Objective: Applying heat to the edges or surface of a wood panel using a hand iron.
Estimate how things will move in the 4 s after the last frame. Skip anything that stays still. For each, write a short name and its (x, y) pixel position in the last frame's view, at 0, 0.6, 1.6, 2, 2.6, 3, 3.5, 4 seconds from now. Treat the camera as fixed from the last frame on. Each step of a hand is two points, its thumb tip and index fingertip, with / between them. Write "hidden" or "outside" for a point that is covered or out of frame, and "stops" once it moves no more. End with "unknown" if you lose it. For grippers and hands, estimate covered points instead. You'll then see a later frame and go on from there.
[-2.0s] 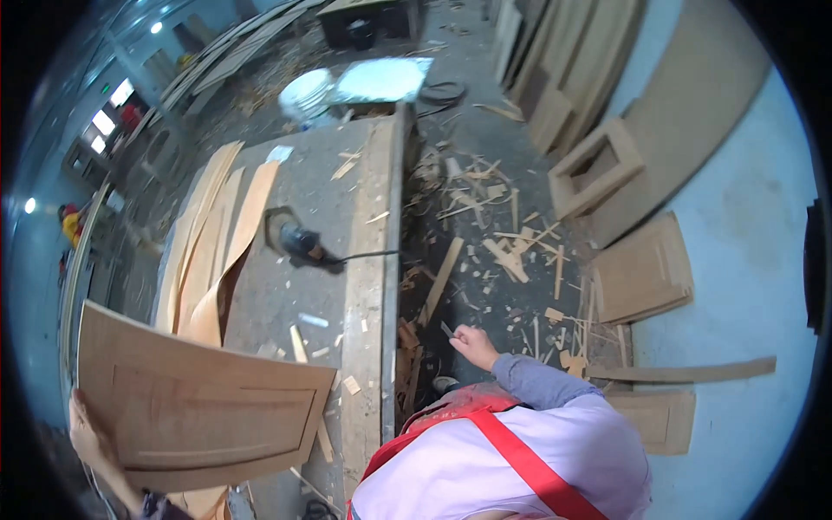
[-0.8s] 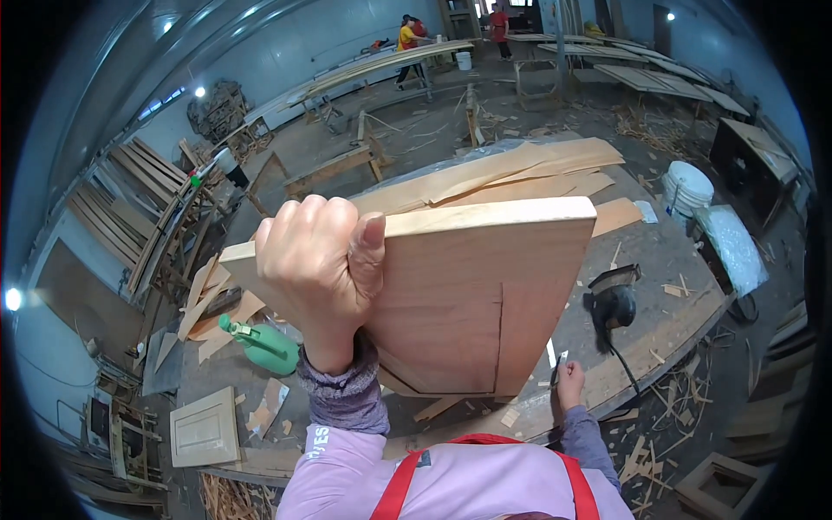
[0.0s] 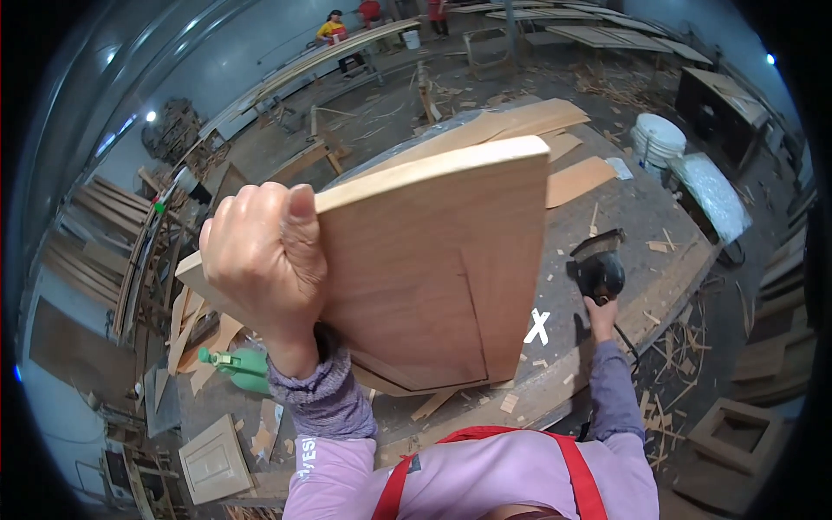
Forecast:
wooden cabinet door panel: (410, 273) (399, 276) (392, 295) (394, 289) (395, 286) (395, 290) (401, 293) hidden
black hand iron with wooden handle: (599, 273) (581, 315) (423, 455) (422, 426) (422, 407) (433, 420) (425, 378) (421, 385)
left hand: (315, 182)/(289, 224) (352, 111)/(339, 140) (359, 113)/(342, 143) (363, 108)/(348, 139) stops
right hand: (589, 298)/(607, 289) (593, 306)/(597, 304) (477, 390)/(491, 378) (469, 360)/(484, 342) (478, 353)/(491, 337) (484, 359)/(496, 344) (495, 327)/(502, 309) (491, 333)/(499, 323)

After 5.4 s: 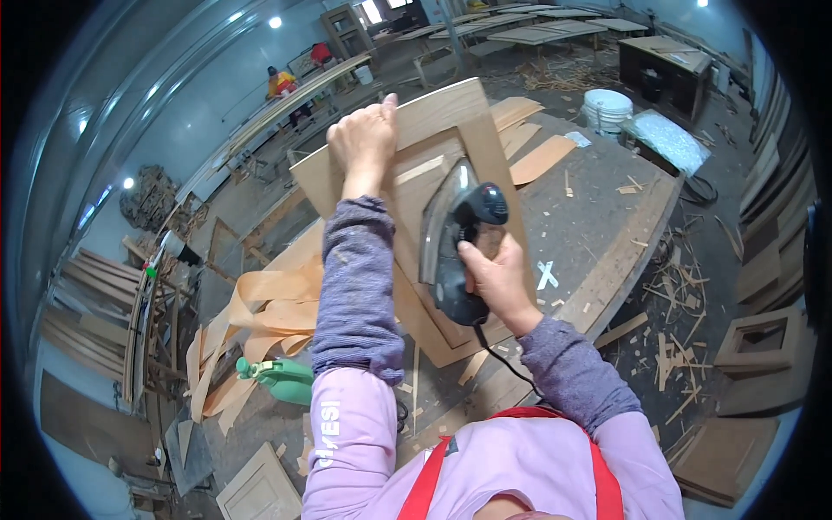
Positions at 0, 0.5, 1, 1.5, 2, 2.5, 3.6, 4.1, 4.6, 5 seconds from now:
wooden cabinet door panel: (426, 227) (432, 226) (433, 221) (419, 223) (422, 225) (423, 227) (463, 226) (448, 229) (437, 225) (440, 226)
black hand iron with wooden handle: (462, 244) (493, 324) (488, 320) (463, 231) (463, 234) (462, 239) (616, 365) (641, 401) (653, 421) (639, 406)
left hand: (395, 96)/(381, 121) (392, 98)/(381, 121) (393, 97)/(381, 121) (395, 98)/(382, 123) (397, 97)/(384, 123) (399, 96)/(385, 122) (421, 105)/(388, 119) (440, 111)/(408, 115) (446, 139)/(413, 104) (443, 145)/(406, 107)
right hand: (463, 243)/(472, 240) (501, 329)/(506, 330) (496, 327)/(502, 327) (464, 232)/(471, 229) (463, 238)/(471, 232) (467, 236)/(476, 232) (616, 365)/(625, 359) (659, 402)/(669, 391) (652, 402)/(660, 395) (641, 417)/(651, 410)

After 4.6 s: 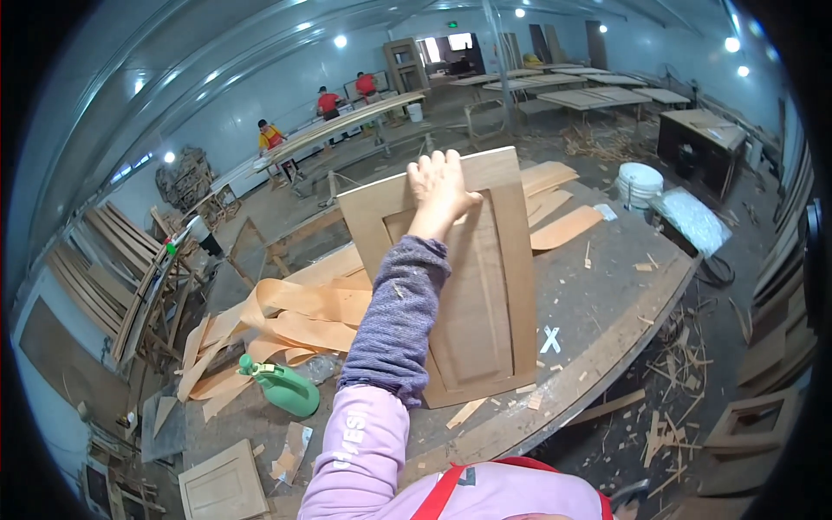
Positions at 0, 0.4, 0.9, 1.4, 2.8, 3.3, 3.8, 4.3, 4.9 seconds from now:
black hand iron with wooden handle: (629, 495) (618, 479) (612, 501) (608, 506) (609, 504) (601, 512) (601, 510) (589, 407) (475, 314)
left hand: (477, 202)/(453, 165) (474, 207)/(447, 166) (475, 206)/(446, 164) (473, 207)/(445, 166) (476, 208)/(443, 163) (456, 201)/(435, 158) (458, 201)/(434, 156) (480, 205)/(450, 162) (478, 190)/(438, 179)
right hand: (632, 477)/(641, 470) (618, 490)/(629, 484) (616, 511)/(624, 511) outside/(613, 517) (605, 517)/(615, 512) (600, 516)/(604, 518) (606, 507)/(604, 512) (600, 404)/(601, 406) (480, 309)/(487, 316)

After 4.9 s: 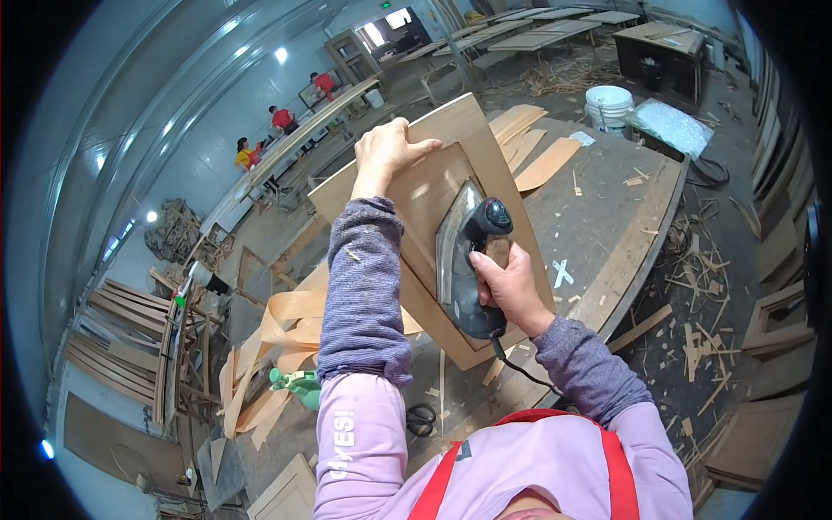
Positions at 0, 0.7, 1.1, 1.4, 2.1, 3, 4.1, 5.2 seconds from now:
wooden cabinet door panel: (435, 234) (431, 233) (430, 230) (432, 230) (435, 230) (444, 238) (449, 242) (450, 246)
black hand iron with wooden handle: (472, 261) (465, 247) (461, 243) (467, 241) (474, 254) (493, 210) (533, 375) (507, 369)
left hand: (441, 144)/(401, 145) (438, 146)/(402, 146) (440, 144)/(402, 145) (440, 143)/(402, 144) (437, 145)/(400, 148) (436, 142)/(402, 143) (414, 139)/(381, 147) (409, 137)/(382, 140)
right hand: (475, 254)/(484, 260) (460, 242)/(469, 244) (460, 235)/(470, 242) (469, 240)/(478, 247) (472, 256)/(479, 255) (502, 232)/(502, 220) (531, 372)/(535, 371) (506, 368)/(515, 366)

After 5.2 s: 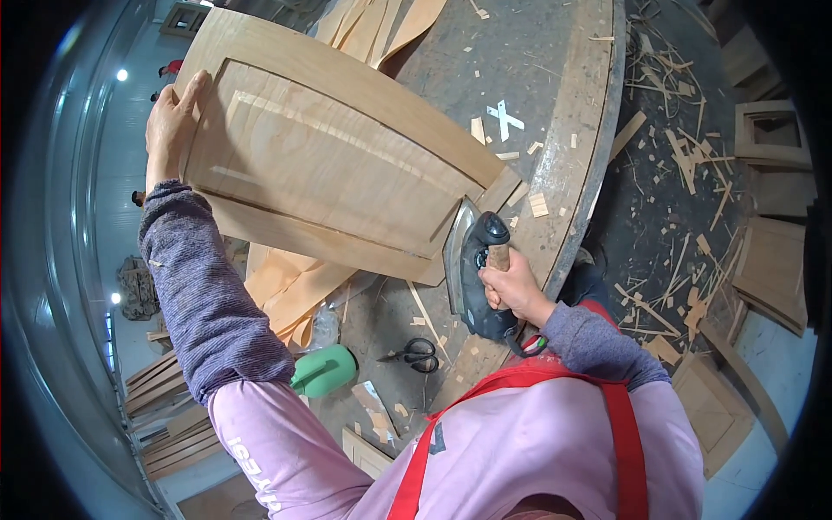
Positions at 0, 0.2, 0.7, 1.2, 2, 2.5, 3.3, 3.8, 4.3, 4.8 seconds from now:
wooden cabinet door panel: (335, 156) (335, 157) (322, 155) (287, 158) (276, 177) (273, 171) (284, 175) (290, 179) (295, 168) (301, 169)
black hand iron with wooden handle: (481, 273) (485, 270) (463, 244) (398, 216) (366, 206) (351, 203) (356, 127) (361, 86) (461, 131) (547, 207)
left hand: (203, 75)/(184, 101) (203, 73)/(185, 101) (203, 74)/(180, 109) (198, 70)/(173, 113) (198, 65)/(167, 110) (200, 64)/(170, 107) (202, 62)/(170, 103) (206, 62)/(174, 99) stops
right hand: (480, 273)/(489, 266) (484, 269)/(493, 262) (466, 254)/(476, 249) (400, 231)/(413, 228) (380, 216)/(378, 206) (367, 212)/(360, 195) (386, 149)/(368, 126) (401, 125)/(387, 108) (483, 179)/(473, 164) (546, 232)/(545, 221)

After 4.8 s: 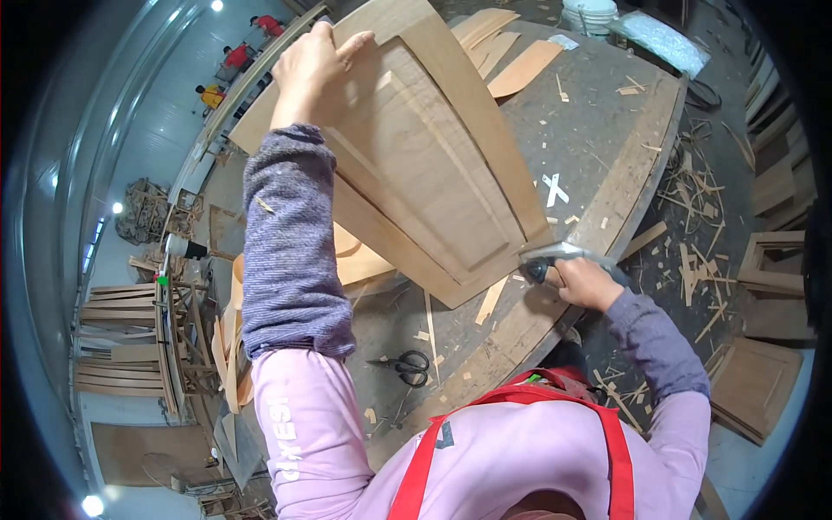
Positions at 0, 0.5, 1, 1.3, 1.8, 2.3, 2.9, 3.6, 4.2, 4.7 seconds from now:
wooden cabinet door panel: (403, 159) (393, 151) (390, 155) (389, 149) (400, 158) (392, 192) (387, 215) (387, 227) (394, 218) (396, 218)
black hand iron with wooden handle: (569, 266) (492, 241) (478, 241) (466, 243) (463, 290) (570, 329) (634, 358) (589, 339) (577, 342) (570, 341)
left hand: (368, 35)/(326, 46) (313, 85)/(265, 108) (315, 86)/(270, 110) (313, 84)/(270, 107) (313, 88)/(269, 110) (307, 82)/(270, 112) (321, 76)/(283, 101) (288, 118)/(265, 144) (289, 122)/(265, 148) (284, 118)/(255, 152)
right hand: (563, 287)/(564, 277) (503, 276)/(508, 261) (490, 279)/(488, 262) (476, 285)/(473, 268) (480, 311)/(481, 294) (581, 343)/(587, 331) (637, 368)/(644, 364) (594, 344)/(602, 343) (580, 352)/(587, 348) (573, 351)/(581, 345)

